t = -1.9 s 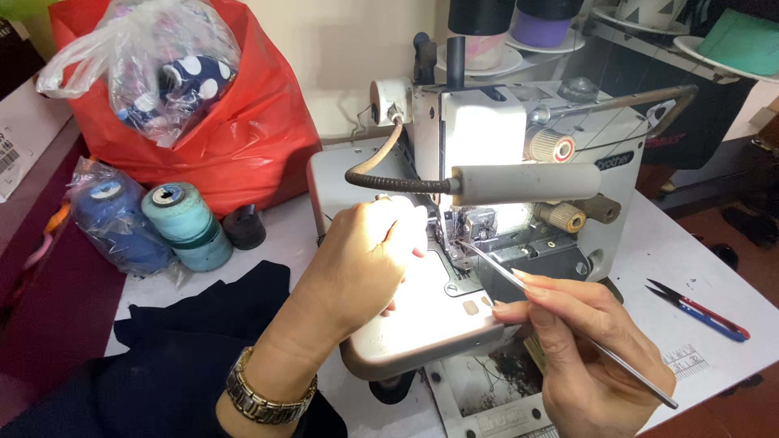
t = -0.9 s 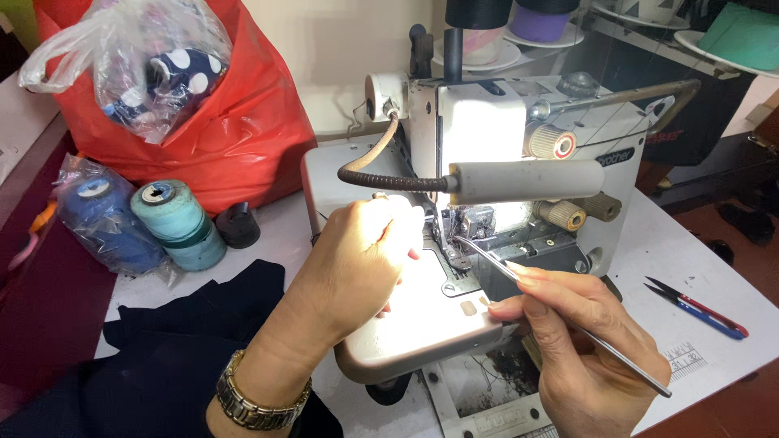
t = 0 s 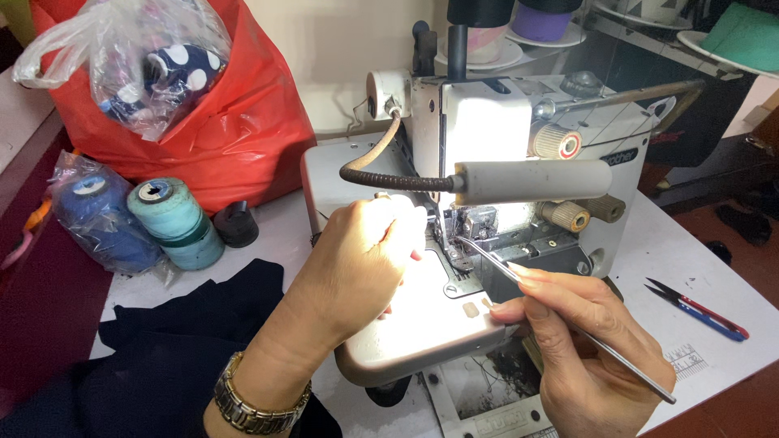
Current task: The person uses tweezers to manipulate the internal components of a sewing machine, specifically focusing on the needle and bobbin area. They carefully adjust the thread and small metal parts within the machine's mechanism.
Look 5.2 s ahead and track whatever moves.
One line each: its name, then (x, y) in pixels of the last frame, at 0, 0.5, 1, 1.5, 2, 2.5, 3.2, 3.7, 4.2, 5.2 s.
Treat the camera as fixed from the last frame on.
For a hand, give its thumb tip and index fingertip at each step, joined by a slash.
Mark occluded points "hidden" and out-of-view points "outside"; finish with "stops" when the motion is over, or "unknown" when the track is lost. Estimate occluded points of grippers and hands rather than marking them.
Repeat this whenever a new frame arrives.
metal tweezers: (567, 319) (567, 320) (565, 320) (563, 318) (585, 325) (587, 313) (570, 329) (572, 323) (565, 318) (547, 317)
left hand: (397, 263)/(407, 262) (394, 260)/(403, 262) (388, 270)/(400, 256) (407, 249)/(399, 256) (404, 266)/(385, 258) (447, 262)/(431, 280) (431, 256)/(404, 275) (436, 251)/(417, 287) (419, 247)/(448, 258) (400, 266)/(405, 253)
right hand: (530, 295)/(521, 287) (527, 295)/(521, 287) (522, 293)/(519, 286) (522, 287)/(518, 284) (564, 318)/(561, 304) (565, 310)/(561, 291) (547, 329)/(556, 307) (548, 321)/(546, 310) (549, 319)/(545, 316) (520, 300)/(514, 296)

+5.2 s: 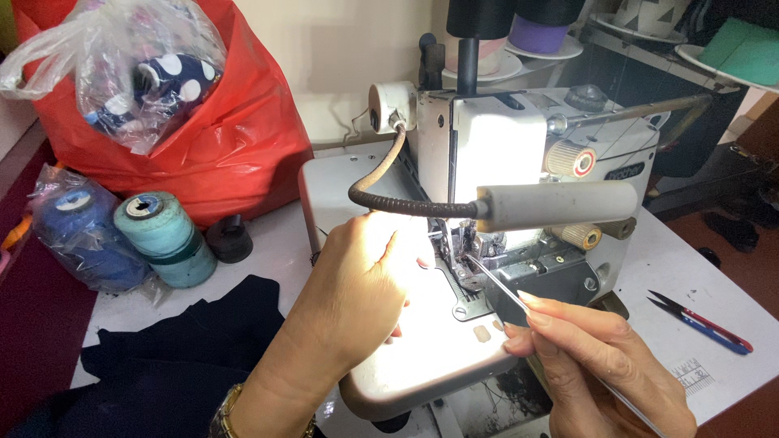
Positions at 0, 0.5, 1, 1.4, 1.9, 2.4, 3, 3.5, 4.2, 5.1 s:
left hand: (402, 283)/(406, 269) (398, 246)/(417, 274) (398, 230)/(416, 276) (403, 230)/(418, 276) (400, 229)/(418, 278) (404, 229)/(419, 277) (402, 233)/(415, 279) (403, 229)/(418, 277) (400, 237)/(416, 279) (400, 237)/(413, 280)

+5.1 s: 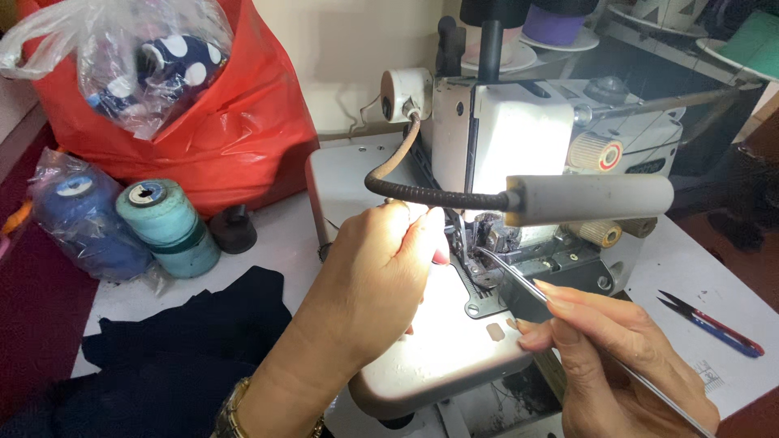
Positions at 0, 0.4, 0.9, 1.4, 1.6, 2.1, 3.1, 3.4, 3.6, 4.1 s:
metal tweezers: (594, 341) (593, 340) (603, 348) (623, 351) (662, 333) (612, 281) (590, 275) (587, 274) (587, 272) (676, 322)
left hand: (417, 230)/(430, 274) (419, 229)/(429, 273) (422, 231)/(435, 274) (426, 226)/(434, 274) (424, 228)/(436, 273) (431, 230)/(439, 274) (427, 233)/(439, 274) (426, 232)/(437, 275) (429, 234)/(440, 276) (419, 227)/(428, 234)
right hand: (558, 312)/(550, 305) (555, 311)/(546, 306) (561, 323)/(559, 306) (589, 327)/(582, 312) (662, 305)/(629, 301) (600, 263)/(594, 269) (582, 260)/(569, 263) (580, 260)/(568, 260) (576, 254)/(560, 256) (663, 301)/(649, 291)

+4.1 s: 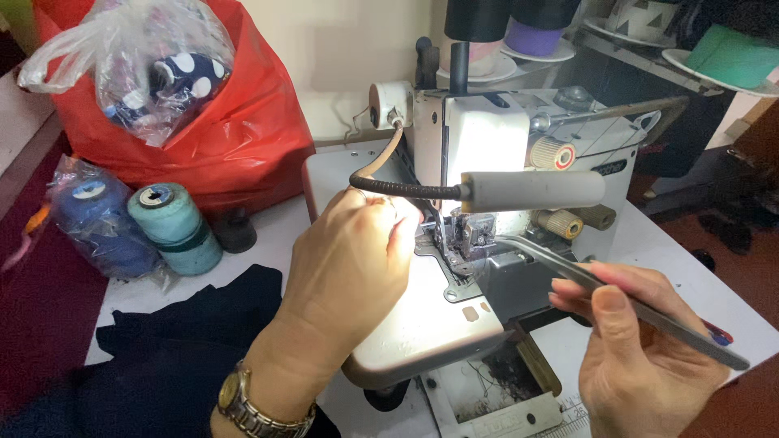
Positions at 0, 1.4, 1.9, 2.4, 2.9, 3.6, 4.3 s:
metal tweezers: (621, 299) (582, 285) (624, 290) (613, 323) (601, 315) (590, 307) (563, 287)
left hand: (401, 221)/(410, 228) (440, 256)/(442, 240) (403, 248)/(391, 266) (489, 339)/(472, 343) (468, 313)/(449, 329) (377, 243)/(382, 241) (375, 241)/(381, 241)
right hand: (609, 281)/(600, 273) (548, 274)/(544, 265) (595, 263)/(584, 259) (578, 313)/(563, 295) (558, 296)/(553, 290) (549, 288)/(541, 277) (516, 276)/(517, 267)

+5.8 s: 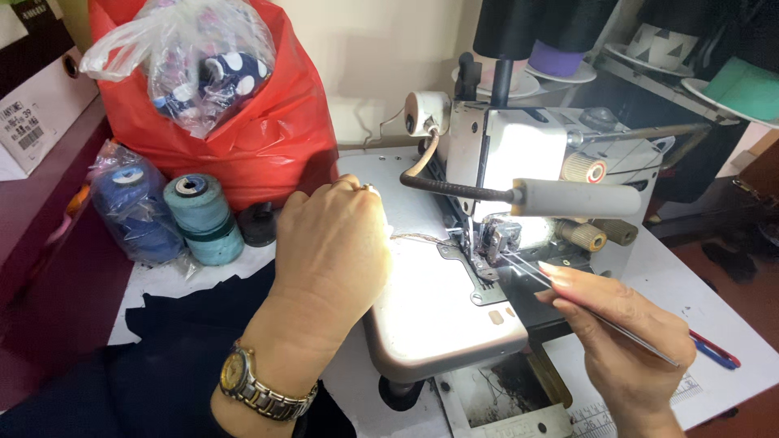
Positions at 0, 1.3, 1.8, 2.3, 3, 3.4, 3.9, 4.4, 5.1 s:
metal tweezers: (589, 309) (597, 281) (677, 326) (626, 421) (601, 296) (584, 288) (594, 295) (581, 279) (640, 307)
left hand: (356, 235)/(364, 231) (360, 239)/(368, 234) (374, 227)/(369, 227) (373, 233)/(366, 238) (361, 234)/(365, 230) (357, 237)/(365, 232) stops
right hand: (556, 302)/(560, 281) (563, 286)/(558, 273) (655, 321)/(642, 316) (604, 426)/(581, 412) (570, 302)/(571, 281) (553, 294)/(542, 270) (564, 293)/(552, 277) (544, 280)/(537, 261) (625, 298)/(613, 282)

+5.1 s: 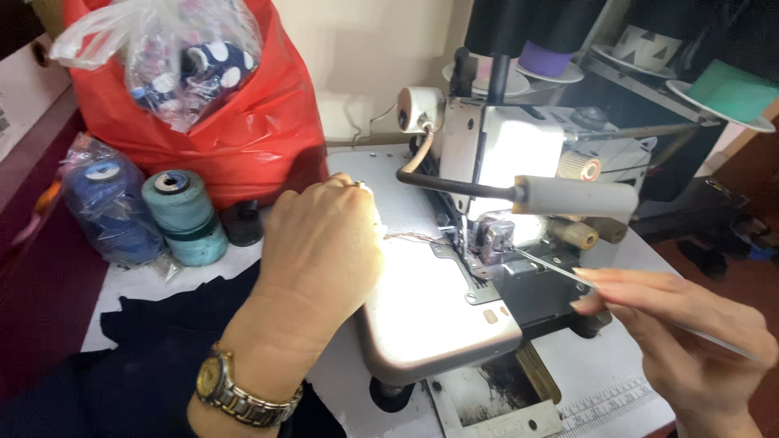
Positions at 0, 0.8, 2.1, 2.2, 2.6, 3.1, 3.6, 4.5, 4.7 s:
metal tweezers: (631, 304) (653, 404) (576, 272) (585, 275) (583, 278) (573, 277) (602, 295) (607, 420) (672, 364)
left hand: (345, 237)/(355, 235) (354, 225)/(349, 237) (369, 235)/(361, 235) stops
right hand: (616, 295)/(604, 280) (632, 400)/(624, 389) (548, 280)/(537, 262) (561, 280)/(548, 267) (555, 281)/(548, 264) (548, 286)/(532, 270) (584, 293)/(572, 283) (601, 427)/(585, 415) (670, 374)/(657, 357)

